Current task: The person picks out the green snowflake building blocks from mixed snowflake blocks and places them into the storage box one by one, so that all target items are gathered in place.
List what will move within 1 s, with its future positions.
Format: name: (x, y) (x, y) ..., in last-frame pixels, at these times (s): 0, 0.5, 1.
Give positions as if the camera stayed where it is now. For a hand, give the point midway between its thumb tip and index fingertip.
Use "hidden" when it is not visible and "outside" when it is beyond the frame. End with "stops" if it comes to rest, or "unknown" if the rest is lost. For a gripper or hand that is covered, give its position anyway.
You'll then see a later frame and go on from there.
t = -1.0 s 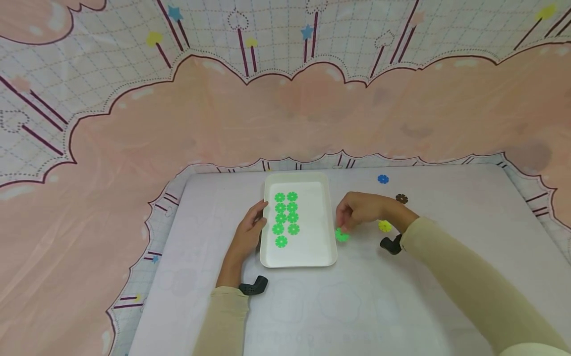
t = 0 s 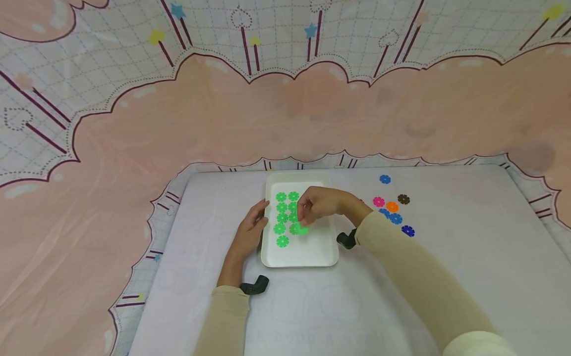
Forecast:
green snowflake block: (302, 228) (296, 233) (293, 243)
right hand: (296, 224) (290, 228) (287, 236)

